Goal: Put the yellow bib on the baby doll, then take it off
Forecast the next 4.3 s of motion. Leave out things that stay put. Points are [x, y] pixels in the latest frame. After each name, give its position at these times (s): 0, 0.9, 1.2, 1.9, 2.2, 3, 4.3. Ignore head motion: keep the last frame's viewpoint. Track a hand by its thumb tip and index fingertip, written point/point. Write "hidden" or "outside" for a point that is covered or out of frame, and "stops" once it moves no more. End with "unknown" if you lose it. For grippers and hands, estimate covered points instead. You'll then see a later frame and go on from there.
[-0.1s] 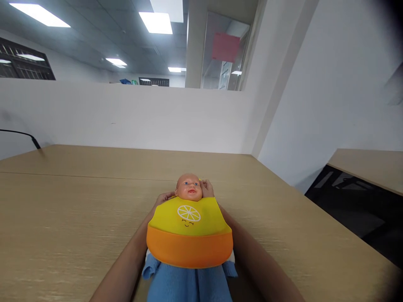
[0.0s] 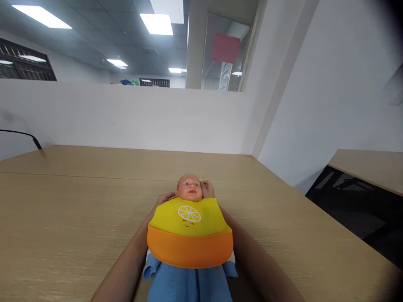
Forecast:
yellow bib with orange pocket: [190, 226] [188, 224] [187, 226] [203, 210] [259, 207] [243, 200] [247, 216]
left hand: [179, 199]/[181, 195] [168, 188]/[169, 188] [175, 194]/[175, 193] unknown
right hand: [198, 180]/[196, 184] [195, 177]/[194, 172] [176, 194]/[176, 194] [219, 157]/[222, 155] [258, 131]/[264, 132] [255, 158]/[257, 157] [280, 207]/[276, 204]

